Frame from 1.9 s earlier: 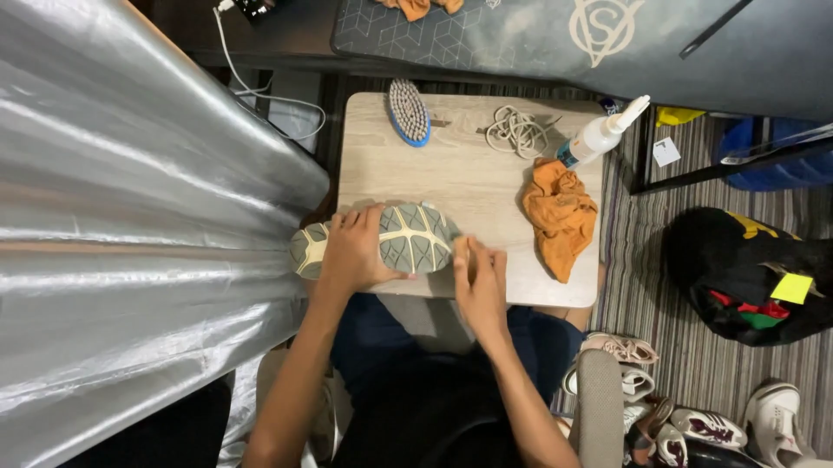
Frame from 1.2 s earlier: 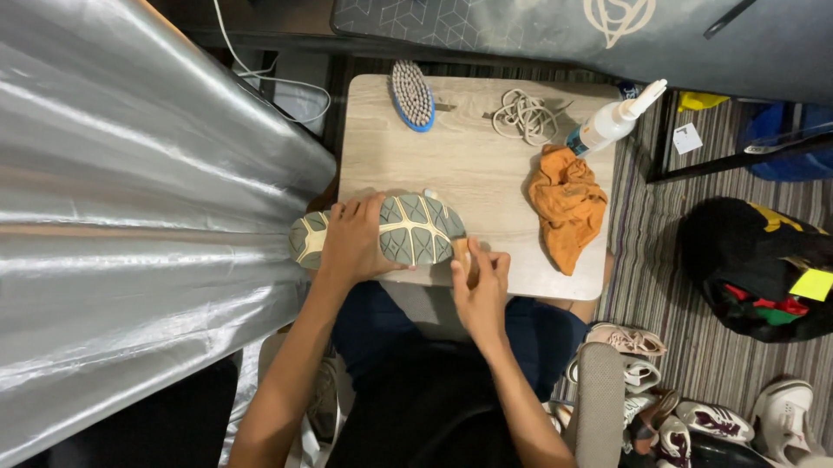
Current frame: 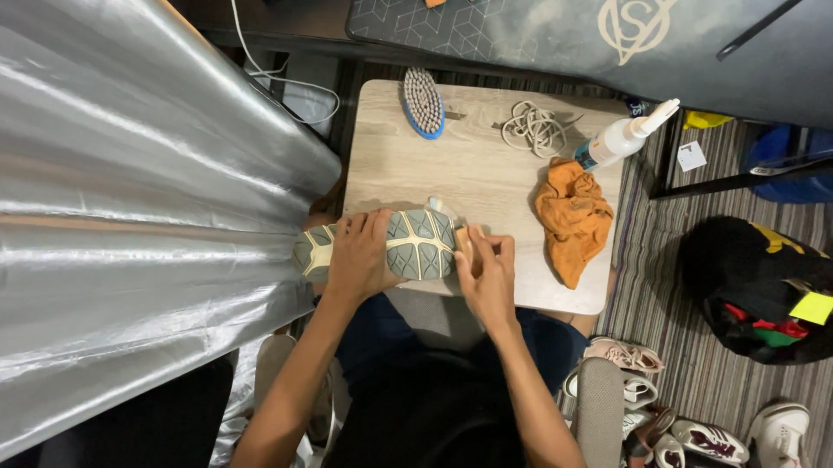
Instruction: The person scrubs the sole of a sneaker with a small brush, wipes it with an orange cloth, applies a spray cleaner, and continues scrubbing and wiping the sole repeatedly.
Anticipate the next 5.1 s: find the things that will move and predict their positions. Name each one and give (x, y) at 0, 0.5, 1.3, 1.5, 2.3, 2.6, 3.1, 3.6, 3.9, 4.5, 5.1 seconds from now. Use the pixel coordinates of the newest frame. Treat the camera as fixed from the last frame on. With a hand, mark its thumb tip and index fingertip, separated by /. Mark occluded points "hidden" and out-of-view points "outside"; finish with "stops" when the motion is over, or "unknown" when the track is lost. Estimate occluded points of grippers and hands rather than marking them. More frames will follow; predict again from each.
small wooden scrub brush: (465, 246) (467, 238) (467, 246) (461, 223) (453, 207) (463, 252) (455, 228) (451, 211) (456, 242) (460, 221) (458, 204)
right hand: (457, 256)/(471, 231) (460, 246)/(473, 224) (459, 256)/(474, 230) (451, 230)/(466, 205) (444, 211)/(458, 190) (456, 261)/(472, 236) (449, 233)/(461, 209) (445, 215)/(457, 193) (453, 248)/(464, 227) (456, 224)/(467, 205) (453, 206)/(464, 187)

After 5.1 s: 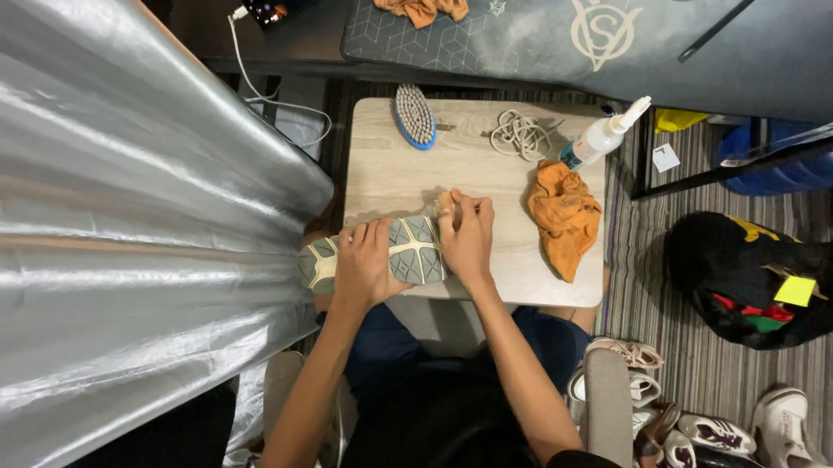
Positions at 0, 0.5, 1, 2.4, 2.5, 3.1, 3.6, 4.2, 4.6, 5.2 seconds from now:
beige sneaker with grey sole: (387, 254) (385, 253) (385, 252) (388, 253) (387, 252) (387, 259) (391, 293) (412, 332) (421, 339) (400, 343)
small wooden scrub brush: (449, 211) (465, 255) (471, 257) (467, 283) (463, 284) (468, 260) (482, 286) (464, 292) (477, 309) (489, 343)
left hand: (410, 281)/(390, 220) (412, 285)/(389, 221) (411, 285)/(389, 219) (416, 286)/(391, 218) (414, 288)/(390, 218) (410, 290)/(390, 227) (396, 307)/(385, 290) (413, 348)/(378, 342) (423, 346)/(385, 340) (416, 353)/(368, 308)
right hand: (445, 213)/(454, 194) (464, 259)/(470, 244) (468, 261)/(475, 245) (463, 289)/(472, 271) (460, 288)/(467, 273) (466, 263)/(475, 244) (493, 283)/(497, 254) (472, 273)/(442, 254) (478, 284)/(441, 269) (460, 381)/(444, 316)

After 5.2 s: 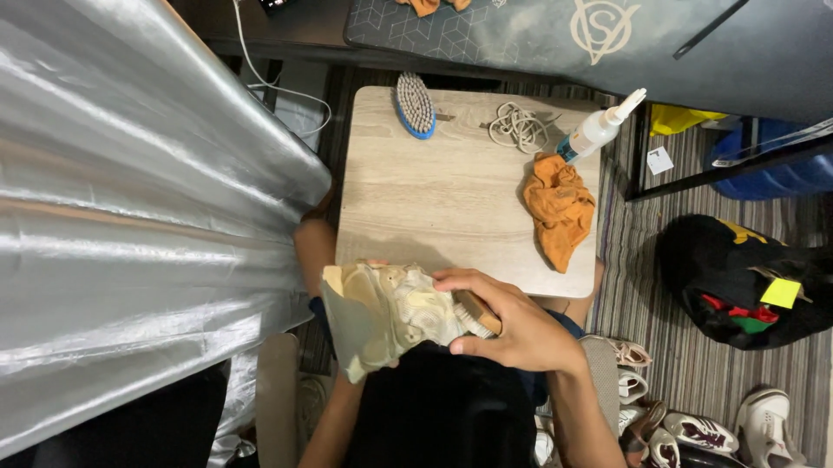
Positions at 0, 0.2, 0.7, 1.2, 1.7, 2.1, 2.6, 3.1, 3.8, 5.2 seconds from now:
beige sneaker with grey sole: (391, 315) (383, 308) (393, 302) (394, 304) (396, 285) (398, 248) stops
small wooden scrub brush: (476, 313) (478, 317) (484, 321) (479, 334) (485, 314) (509, 288) (477, 235) (485, 262) (484, 262) (479, 226)
left hand: (406, 326)/(360, 283) (398, 326)/(355, 284) (377, 310)/(348, 274) (409, 315)/(376, 263) (413, 316)/(385, 259) (424, 268)/(375, 216) (426, 281)/(415, 219) (430, 281)/(408, 215) (426, 281)/(404, 215) (423, 278)/(406, 215)
right hand: (448, 349)/(434, 287) (439, 349)/(442, 287) (454, 345)/(448, 300) (458, 345)/(447, 312) (454, 313)/(468, 277) (522, 261)/(504, 249) (468, 231)/(481, 216) (479, 263)/(488, 247) (478, 260)/(486, 248) (475, 222)/(481, 210)

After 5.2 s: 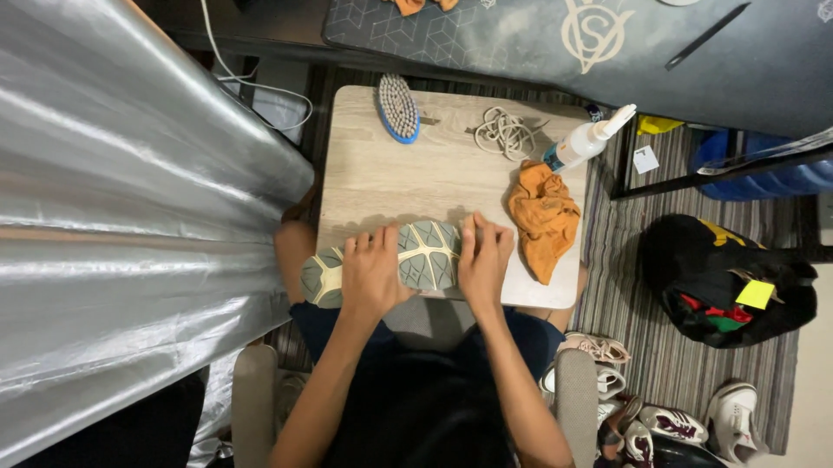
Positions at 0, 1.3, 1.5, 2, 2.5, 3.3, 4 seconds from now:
beige sneaker with grey sole: (392, 263) (364, 274) stops
small wooden scrub brush: (471, 235) (450, 283) (446, 274) (448, 281) (434, 235) stops
left hand: (413, 290)/(396, 226) (397, 303)/(359, 240) stops
right hand: (467, 231)/(474, 219) (444, 286)/(453, 268) (439, 277)/(450, 257) (441, 286)/(450, 267) (426, 240)/(431, 218) (431, 255)/(431, 233) (429, 252)/(431, 229)

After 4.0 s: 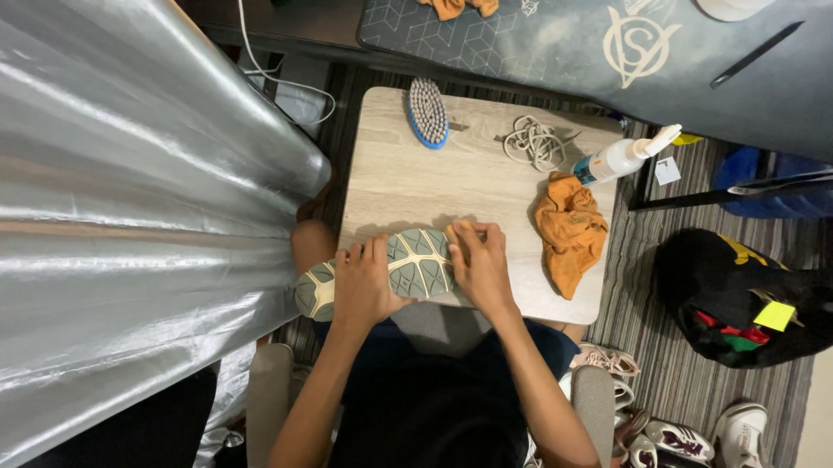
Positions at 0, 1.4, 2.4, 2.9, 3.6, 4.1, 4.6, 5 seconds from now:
small wooden scrub brush: (458, 241) (448, 220) (462, 251) (445, 218) (447, 222) (450, 229) (459, 248) (442, 216)
right hand: (451, 250)/(454, 228) (440, 220)/(445, 208) (454, 253)/(461, 239) (437, 219)/(442, 206) (441, 226)/(445, 210) (443, 235)/(447, 219) (452, 255)/(456, 237) (436, 220)/(442, 206)

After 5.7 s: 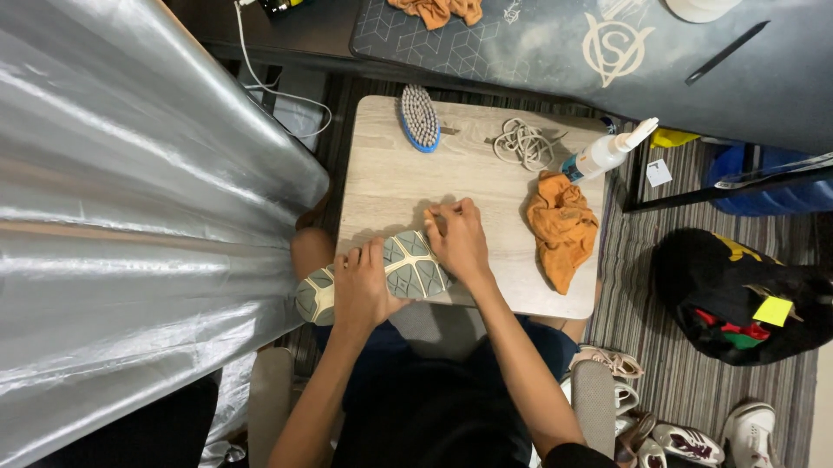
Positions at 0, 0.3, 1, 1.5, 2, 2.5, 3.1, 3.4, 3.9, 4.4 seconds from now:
small wooden scrub brush: (435, 221) (452, 245) (448, 239) (458, 261) (462, 268) (449, 244) (450, 240) (460, 262) (452, 246) (442, 233)
left hand: (413, 299)/(381, 241) (408, 300)/(381, 240) (409, 295)/(381, 245) (392, 288)/(374, 259) (388, 288)/(374, 261) (387, 288)/(373, 261) (394, 294)/(373, 260) (384, 296)/(371, 262) (397, 294)/(372, 260) (399, 294)/(372, 258)
right hand: (429, 228)/(433, 215) (446, 252)/(449, 234) (445, 248)/(445, 227) (445, 272)/(447, 249) (451, 280)/(452, 258) (438, 259)/(439, 236) (437, 252)/(440, 231) (450, 275)/(452, 255) (443, 254)/(446, 235) (435, 236)/(438, 219)

